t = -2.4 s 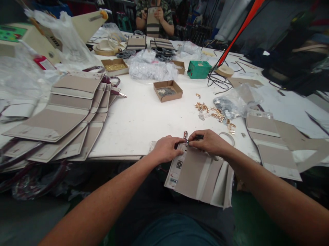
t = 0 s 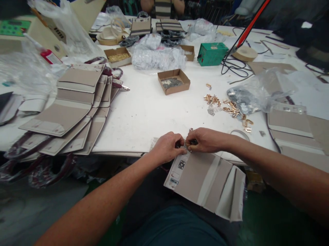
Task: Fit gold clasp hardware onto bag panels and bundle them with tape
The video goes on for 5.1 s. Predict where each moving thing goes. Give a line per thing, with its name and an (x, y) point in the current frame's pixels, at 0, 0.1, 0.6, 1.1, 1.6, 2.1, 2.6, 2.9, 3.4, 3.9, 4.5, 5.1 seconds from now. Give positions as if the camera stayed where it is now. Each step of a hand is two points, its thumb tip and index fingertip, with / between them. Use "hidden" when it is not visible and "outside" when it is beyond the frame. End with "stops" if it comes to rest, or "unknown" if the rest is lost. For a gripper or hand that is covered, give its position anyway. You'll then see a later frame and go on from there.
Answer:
right hand: (191, 148)/(192, 151) (191, 148)/(192, 151) (189, 149)/(190, 153) (188, 150)/(189, 153) (191, 151)/(190, 154) (191, 151)/(194, 155) (191, 150)/(191, 153) (192, 150)/(189, 152) (192, 150)/(190, 152) (191, 150)/(192, 152) (191, 150)/(192, 153) (191, 149)/(189, 145)

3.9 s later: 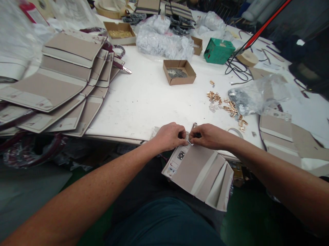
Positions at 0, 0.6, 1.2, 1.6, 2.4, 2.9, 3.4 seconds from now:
beige bag panel with burgundy handles: (198, 173) (198, 173) (199, 174) (206, 177) (199, 172) (198, 171) hidden
metal hand tool: hidden hidden hidden hidden (199, 138) (191, 134) (187, 136)
right hand: (192, 141)/(193, 144) (192, 141)/(192, 144) (191, 141)/(189, 137) (192, 141)/(191, 139) (219, 119)/(219, 138) (200, 112)/(204, 130) (193, 118)/(198, 134)

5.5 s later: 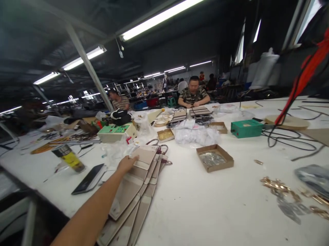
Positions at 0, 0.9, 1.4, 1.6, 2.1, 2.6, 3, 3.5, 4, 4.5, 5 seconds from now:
beige bag panel with burgundy handles: (131, 179) hidden hidden hidden outside outside outside outside outside outside outside
square metal backing plate: hidden hidden hidden hidden hidden hidden hidden hidden (294, 208) (302, 210) outside

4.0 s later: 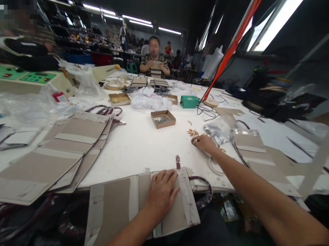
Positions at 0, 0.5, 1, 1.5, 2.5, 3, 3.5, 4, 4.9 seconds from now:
metal hand tool: hidden (215, 156) (211, 185) (205, 231) (201, 225) (204, 224) (205, 224) hidden hidden
square metal backing plate: (194, 141) (196, 140) (196, 192) (196, 193) (192, 192) (189, 193) (188, 192) stops
left hand: (175, 186)/(178, 172) (181, 188)/(180, 173) (183, 188)/(181, 174) (183, 188)/(181, 174) (183, 188)/(180, 174) (183, 188)/(180, 174) (183, 188)/(180, 174) (183, 190)/(181, 174) (185, 191)/(181, 173)
right hand: (195, 141)/(194, 139) (197, 141)/(196, 140) (194, 196)/(192, 189) (192, 196)/(192, 188) (192, 191)/(191, 191) (190, 190)/(190, 189) (189, 189)/(188, 189) (188, 190)/(187, 190) (191, 191)/(190, 185)

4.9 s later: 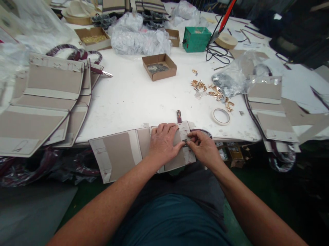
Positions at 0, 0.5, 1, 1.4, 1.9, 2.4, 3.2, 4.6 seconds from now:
beige bag panel with burgundy handles: (142, 152) (138, 150) (142, 140) (144, 138) (140, 149) (142, 156) stops
metal hand tool: hidden hidden hidden hidden (236, 114) (197, 147) (200, 150) (193, 124)
small silver backing plate: hidden hidden hidden (218, 96) (219, 95) (177, 127) (179, 127) (180, 128)
left hand: (183, 143)/(178, 129) (176, 140)/(176, 127) (172, 139)/(174, 125) (173, 138)/(174, 125) (177, 141)/(176, 126) (181, 145)/(177, 129) (179, 133)/(176, 132) (178, 130)/(177, 130)
right hand: (188, 143)/(187, 139) (209, 110)/(207, 112) (219, 93)/(215, 94) (219, 100)/(217, 99) (219, 98)/(217, 100) (178, 125)/(178, 127) (182, 126)/(185, 130) (202, 101)/(201, 113)

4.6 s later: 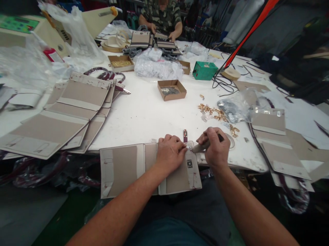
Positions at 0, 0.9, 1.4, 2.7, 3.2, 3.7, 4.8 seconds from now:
beige bag panel with burgundy handles: (149, 169) (150, 168) (151, 170) (152, 165) (151, 163) (151, 165) hidden
metal hand tool: (203, 146) (192, 142) hidden (204, 158) (201, 158) (194, 159) hidden
left hand: (186, 148)/(185, 148) (181, 144)/(177, 143) (181, 143)/(176, 144) (185, 192)/(193, 168) stops
right hand: (213, 126)/(210, 136) (191, 126)/(197, 138) unknown

